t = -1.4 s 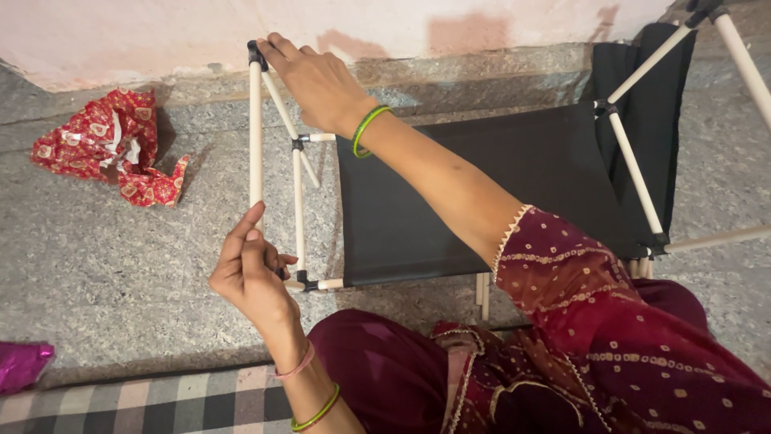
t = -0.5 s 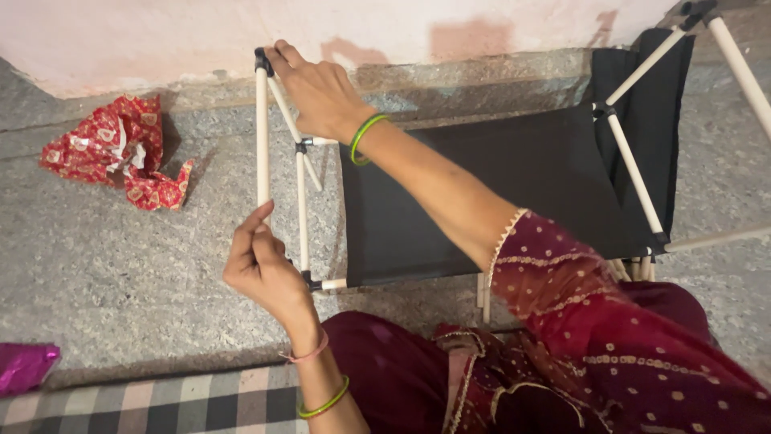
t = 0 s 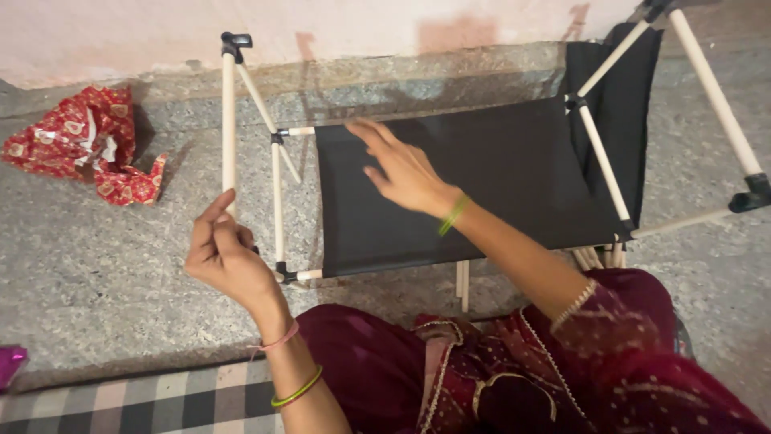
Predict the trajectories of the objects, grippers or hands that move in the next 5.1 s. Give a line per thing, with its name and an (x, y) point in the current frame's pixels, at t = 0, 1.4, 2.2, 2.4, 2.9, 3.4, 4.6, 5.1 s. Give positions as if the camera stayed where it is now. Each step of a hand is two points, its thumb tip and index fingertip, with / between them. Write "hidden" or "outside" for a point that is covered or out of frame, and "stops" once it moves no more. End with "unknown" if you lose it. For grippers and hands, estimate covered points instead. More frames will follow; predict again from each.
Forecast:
black fabric shelf panel with white rods: (619, 135) (619, 135) (619, 135) (619, 135) (619, 135) (621, 143) outside outside
left hand: (220, 217)/(229, 194) (370, 238)/(341, 226) (460, 260)/(425, 228) stops
right hand: (370, 172)/(353, 125) (475, 250)/(474, 232) (707, 258)/(715, 257) (701, 229)/(728, 222) (617, 229)/(641, 230) (614, 231)/(627, 239) outside outside

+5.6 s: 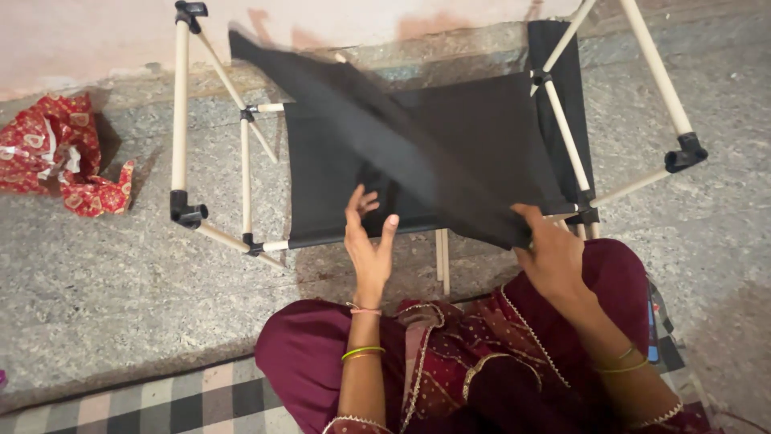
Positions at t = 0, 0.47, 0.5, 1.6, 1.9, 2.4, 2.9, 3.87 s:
black fabric shelf panel with white rods: (392, 147) (381, 165) (380, 165) (392, 144) (379, 98) (384, 94) (393, 91) (404, 42)
left hand: (398, 213)/(360, 186) (385, 209)/(364, 190) (385, 209)/(366, 192) (337, 124)/(321, 94) (215, 45)/outside (189, 38)/(168, 8) (192, 39)/(168, 6) (198, 43)/(177, 2)
right hand: (520, 245)/(519, 207) (538, 209)/(512, 187) (537, 207)/(511, 186) (422, 134)/(423, 115) (433, 89)/(434, 68) (449, 74)/(447, 54) (452, 68)/(449, 47) outside

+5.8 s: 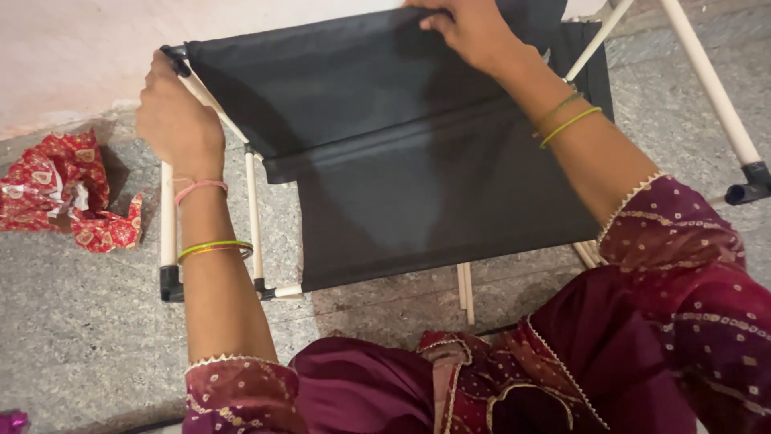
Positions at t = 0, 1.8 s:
left hand: (186, 98)/(156, 55) (375, 20)/(372, 5)
right hand: (424, 23)/(411, 1) outside

